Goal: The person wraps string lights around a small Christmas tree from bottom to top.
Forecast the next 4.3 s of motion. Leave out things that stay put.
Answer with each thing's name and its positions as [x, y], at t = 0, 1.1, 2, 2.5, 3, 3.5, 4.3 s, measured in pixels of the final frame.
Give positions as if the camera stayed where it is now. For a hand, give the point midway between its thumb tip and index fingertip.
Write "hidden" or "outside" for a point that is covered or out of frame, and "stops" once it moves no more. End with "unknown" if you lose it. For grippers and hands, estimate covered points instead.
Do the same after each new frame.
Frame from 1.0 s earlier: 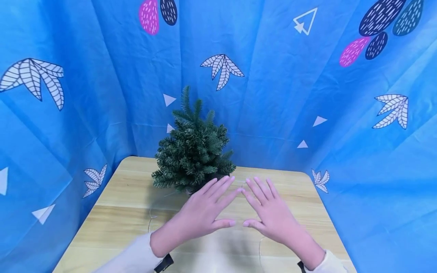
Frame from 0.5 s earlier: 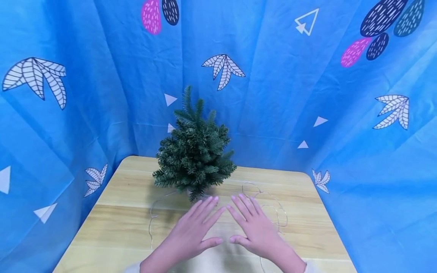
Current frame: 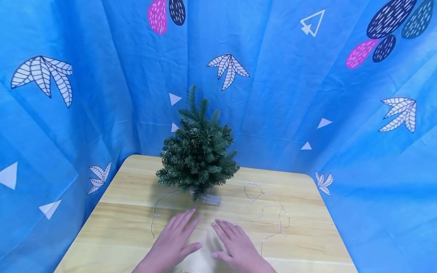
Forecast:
white wire string lights: [263, 241] [196, 264] [197, 256] [203, 245] [210, 233] [207, 237] [210, 224]
left hand: [197, 232] [192, 249] [191, 260] [195, 249] [194, 250] [204, 242] [192, 231]
right hand: [209, 240] [195, 265] [195, 255] [203, 245] [217, 229] [203, 235] [221, 222]

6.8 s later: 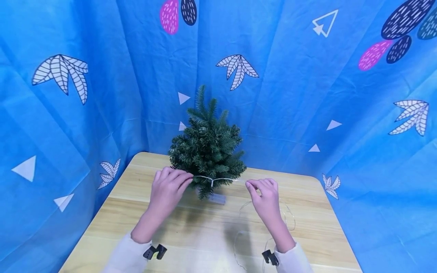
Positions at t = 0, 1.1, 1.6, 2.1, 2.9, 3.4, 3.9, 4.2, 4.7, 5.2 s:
white wire string lights: [217, 180] [247, 184] [250, 184] [258, 184] [266, 173] [269, 170] [275, 161] [285, 156] [289, 153] [292, 149]
left hand: [190, 179] [242, 185] [240, 183] [241, 183] [234, 181] [236, 180] [269, 166] [283, 156] [287, 151] [288, 130]
right hand: [244, 184] [245, 187] [257, 188] [277, 186] [305, 165] [307, 159] [291, 157] [287, 159] stops

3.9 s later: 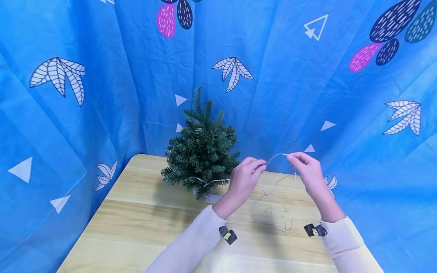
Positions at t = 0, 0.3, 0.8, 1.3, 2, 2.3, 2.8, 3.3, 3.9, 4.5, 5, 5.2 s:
white wire string lights: [270, 161] [280, 156] [283, 153] [286, 149] [269, 130] [263, 124] [247, 128] [260, 148] [251, 130] [251, 113] [239, 104] [234, 100]
left hand: [264, 165] [277, 156] [281, 151] [282, 130] [261, 108] [251, 103] [239, 104] [250, 110] [256, 114] [242, 97] [225, 83] [217, 80]
right hand: [285, 157] [282, 158] [283, 157] [284, 160] [274, 163] [273, 160] [275, 140] [267, 125] [255, 116] [250, 118] [247, 123] [245, 123]

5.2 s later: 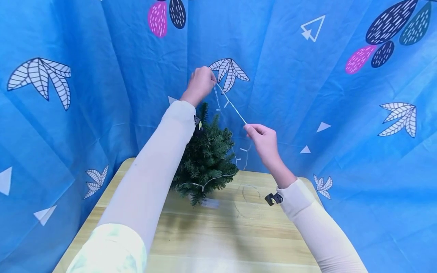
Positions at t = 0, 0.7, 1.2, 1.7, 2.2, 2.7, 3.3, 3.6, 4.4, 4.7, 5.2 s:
white wire string lights: [230, 102] [220, 104] [212, 109] [201, 126] [191, 142] [181, 161] [176, 175] [181, 181] [194, 183] [199, 185] [205, 184]
left hand: [213, 81] [191, 81] [182, 83] [178, 92] [170, 104] [162, 120] [162, 137] [165, 140] [188, 180] [195, 186] [196, 185]
right hand: [242, 126] [239, 126] [226, 123] [206, 138] [193, 158] [184, 176] [178, 193] [184, 197] [195, 189] [197, 188] [207, 189]

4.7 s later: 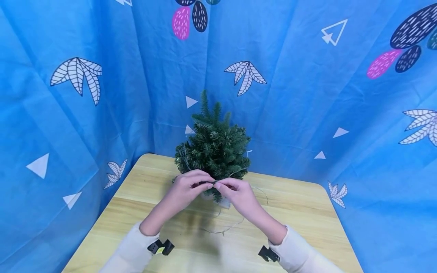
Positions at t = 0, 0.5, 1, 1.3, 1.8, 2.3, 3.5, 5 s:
white wire string lights: [214, 183] [220, 182] [224, 174] [228, 171] [234, 167] [238, 165] [282, 147] [255, 134]
left hand: [211, 184] [211, 183] [203, 177] [200, 175] [199, 172] [210, 171] [280, 145] [254, 109]
right hand: [212, 186] [222, 188] [250, 176] [264, 170] [277, 165] [278, 153] [281, 150] [272, 117]

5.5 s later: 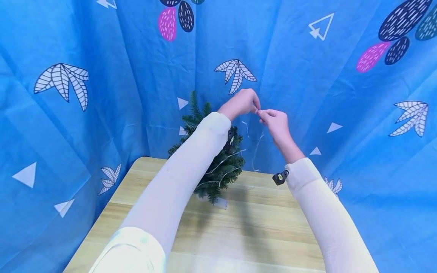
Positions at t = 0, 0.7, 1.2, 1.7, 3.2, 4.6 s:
white wire string lights: [246, 130] [231, 124] [227, 124] [224, 125] [221, 162] [191, 147]
left hand: [255, 110] [231, 95] [208, 89] [197, 89] [186, 105] [184, 145]
right hand: [256, 111] [247, 115] [244, 116] [236, 106] [190, 104] [187, 157]

